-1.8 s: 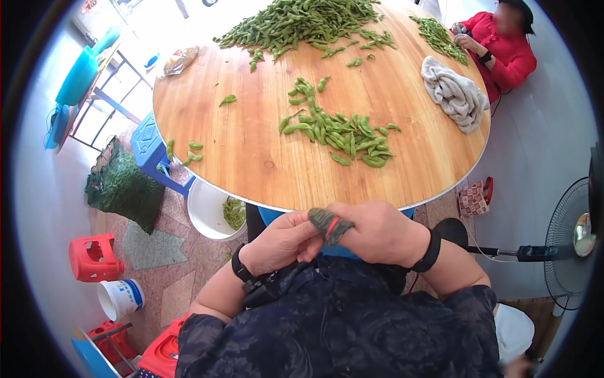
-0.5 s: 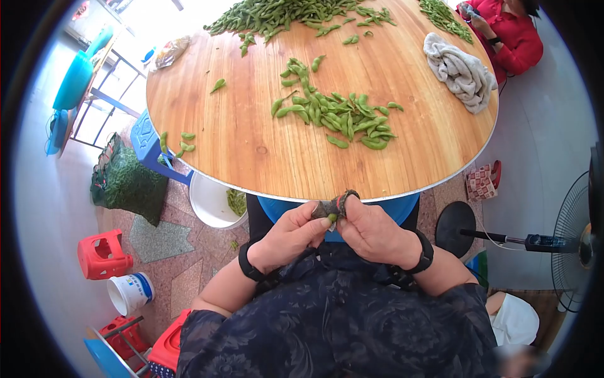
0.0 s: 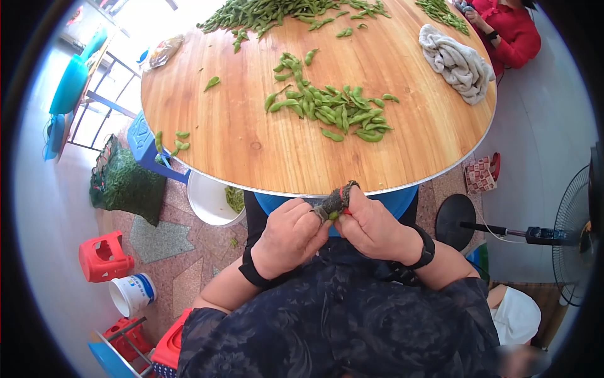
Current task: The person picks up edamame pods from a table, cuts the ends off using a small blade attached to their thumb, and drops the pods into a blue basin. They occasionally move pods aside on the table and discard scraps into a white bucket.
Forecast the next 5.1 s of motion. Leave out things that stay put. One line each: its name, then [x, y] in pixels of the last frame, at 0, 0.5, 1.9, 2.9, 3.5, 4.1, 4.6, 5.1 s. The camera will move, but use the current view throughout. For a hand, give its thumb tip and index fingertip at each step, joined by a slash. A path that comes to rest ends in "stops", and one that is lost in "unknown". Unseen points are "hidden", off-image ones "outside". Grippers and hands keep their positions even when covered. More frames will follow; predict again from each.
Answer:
small red-handled knife: [345, 213] hidden hidden [349, 211] hidden hidden [353, 189] [355, 194]
green edamame pod: [333, 215] [338, 222] [320, 203] [334, 211] [338, 218] hidden hidden hidden
green edamame pod: hidden hidden hidden hidden hidden hidden [317, 177] [332, 201]
left hand: [325, 221]/[319, 220] [332, 218]/[336, 221] [313, 203]/[319, 217] [328, 215]/[319, 218] [331, 218]/[335, 224] [198, 201]/[190, 187] [327, 188]/[342, 175] [323, 214]/[322, 206]
right hand: [340, 216]/[341, 206] [349, 224]/[348, 217] [352, 202]/[348, 186] [343, 215]/[343, 202] [362, 219]/[366, 209] [394, 127]/[396, 119] [333, 192]/[338, 167] [342, 205]/[340, 193]

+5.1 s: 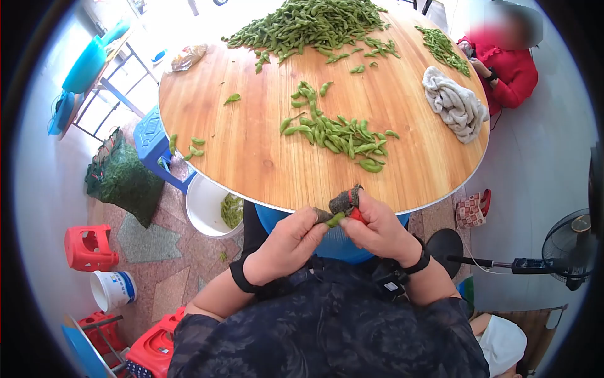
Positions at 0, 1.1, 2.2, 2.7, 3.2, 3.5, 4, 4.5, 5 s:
small red-handled knife: [356, 215] [364, 248] [361, 252] [353, 248] [367, 260] [358, 256] [359, 261] [364, 260] [346, 244]
green edamame pod: [335, 219] [336, 224] [337, 221] [336, 223] [337, 239] [336, 221] [338, 225] [342, 223] [332, 236]
left hand: [325, 230]/[325, 223] [326, 233]/[316, 233] [327, 228]/[321, 234] [328, 229]/[320, 233] [324, 229]/[333, 252] [323, 226]/[315, 216] [329, 234]/[330, 225] stops
right hand: [343, 223]/[343, 213] [350, 230]/[337, 227] [347, 231]/[336, 225] [341, 234]/[332, 224] [348, 245]/[331, 240] [341, 230]/[331, 228] [343, 235]/[332, 233] [345, 232]/[341, 233] [338, 246]/[349, 235]

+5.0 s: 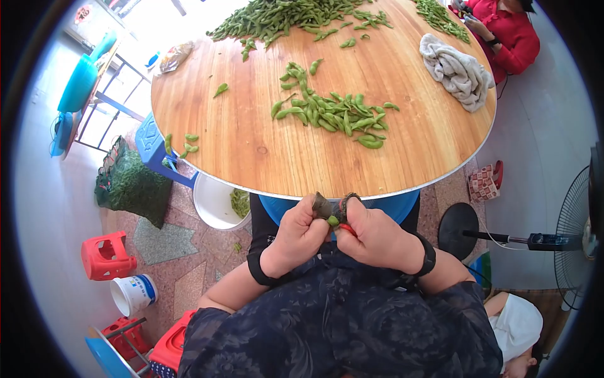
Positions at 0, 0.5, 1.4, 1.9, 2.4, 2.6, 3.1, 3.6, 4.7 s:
small red-handled knife: [347, 229] [363, 221] [364, 220] [378, 244] [352, 224] [347, 231] [357, 237] [367, 244] hidden
green edamame pod: [333, 220] [347, 210] [350, 221] [350, 220] [335, 221] [333, 230] [332, 230] [331, 230] hidden
left hand: [324, 220]/[332, 213] [338, 220]/[343, 207] [342, 229]/[338, 225] [340, 227]/[322, 224] [333, 227]/[325, 223] [332, 235]/[324, 231] [324, 226]/[317, 225] [324, 220]/[334, 234] [219, 207]/[226, 200]
right hand: [339, 231]/[350, 219] [357, 223]/[366, 216] [360, 224]/[357, 215] [358, 225]/[349, 227] [344, 227]/[352, 215] [339, 236]/[350, 224] [335, 229]/[345, 218] [344, 222]/[337, 224] [360, 220]/[363, 215]

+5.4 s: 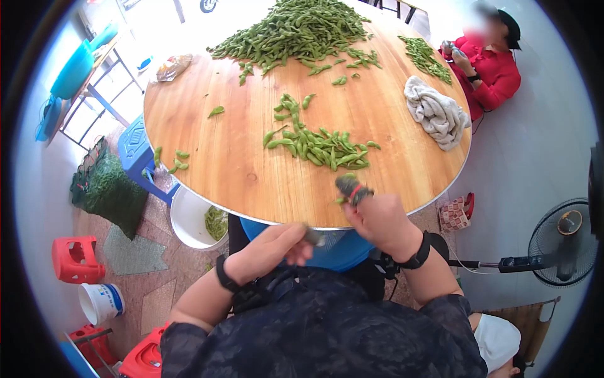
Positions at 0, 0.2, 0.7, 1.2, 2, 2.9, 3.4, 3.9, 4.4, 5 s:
small red-handled knife: hidden hidden [373, 207] [352, 214] [349, 257] [343, 263] [333, 241] hidden hidden hidden
green edamame pod: [341, 199] [340, 198] [338, 194] [325, 204] [317, 235] [316, 237] [310, 239] [308, 250] [269, 245] hidden
green edamame pod: [348, 176] [348, 176] [348, 176] [348, 176] [348, 176] [348, 176] [348, 176] [348, 176] [348, 176] [338, 185]
left hand: [302, 225]/[312, 244] [323, 224]/[329, 245] [313, 224]/[325, 212] [314, 235]/[328, 233] [312, 244]/[314, 251] [317, 253]/[313, 244] [303, 242]/[297, 257] [303, 250]/[296, 263] [262, 253]/[253, 261] [218, 227]/[221, 235]
right hand: [350, 207]/[345, 189] [341, 244]/[327, 229] [359, 204]/[358, 189] [338, 214]/[338, 194] [338, 241]/[326, 242] [323, 235]/[315, 240] [318, 242]/[321, 235] [321, 254]/[330, 246] [338, 250]/[340, 243] [346, 196]/[345, 184]

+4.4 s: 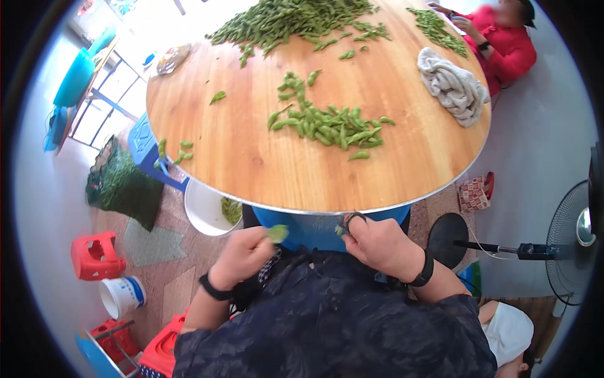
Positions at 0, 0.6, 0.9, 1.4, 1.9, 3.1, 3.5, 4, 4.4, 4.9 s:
small red-handled knife: hidden hidden hidden hidden [340, 230] hidden [340, 236] [353, 234] [357, 229] [362, 223]
green edamame pod: [359, 156] [348, 166] [337, 189] [319, 224] [324, 230] [327, 237] [326, 236] [338, 244] [293, 237] hidden
left hand: [270, 241]/[262, 249] [224, 216]/[228, 224] [308, 235]/[311, 257] [317, 234]/[317, 238] [319, 239]/[315, 240] [324, 245]/[309, 246] [319, 237]/[317, 250] [333, 247]/[330, 250] [290, 243]/[273, 249] [198, 211]/[190, 197]
right hand: [350, 237]/[353, 229] [357, 177]/[355, 165] [318, 254]/[319, 246] [333, 232]/[333, 219] [334, 237]/[341, 229] [341, 243]/[341, 233] [336, 245]/[334, 238] [345, 240]/[341, 241] [341, 241]/[342, 227] [382, 146]/[387, 139]

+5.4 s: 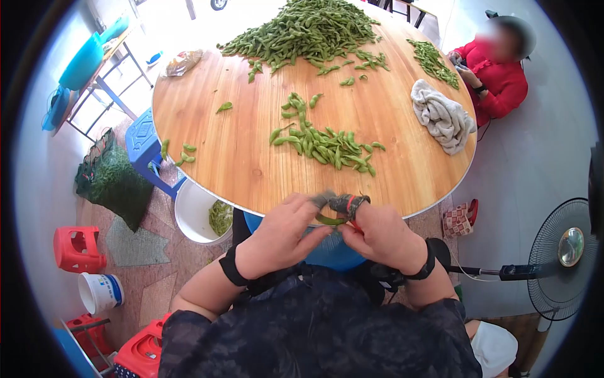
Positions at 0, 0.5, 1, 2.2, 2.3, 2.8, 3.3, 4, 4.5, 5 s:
small red-handled knife: [357, 228] [342, 231] [339, 237] [339, 245] [338, 246] [344, 239] hidden hidden hidden [365, 260]
green edamame pod: [330, 220] [323, 229] [326, 238] [322, 252] [329, 254] [312, 244] hidden hidden hidden hidden
green edamame pod: hidden hidden hidden hidden hidden hidden [361, 158] [325, 245] [307, 241] [335, 241]
left hand: [327, 225]/[330, 202] [320, 239]/[309, 243] [320, 245]/[310, 244] [315, 249]/[312, 259] [322, 258]/[315, 267] [304, 251]/[308, 248] [202, 230]/[196, 213] [322, 247]/[312, 256] [304, 245]/[300, 253] [326, 248]/[317, 259]
right hand: [346, 228]/[342, 208] [339, 237]/[341, 230] [336, 244]/[334, 233] [333, 254]/[328, 248] [338, 254]/[332, 250] [339, 244]/[343, 233] [366, 166]/[371, 158] [356, 269]/[363, 262] [360, 267]/[359, 261] [353, 243]/[351, 241]

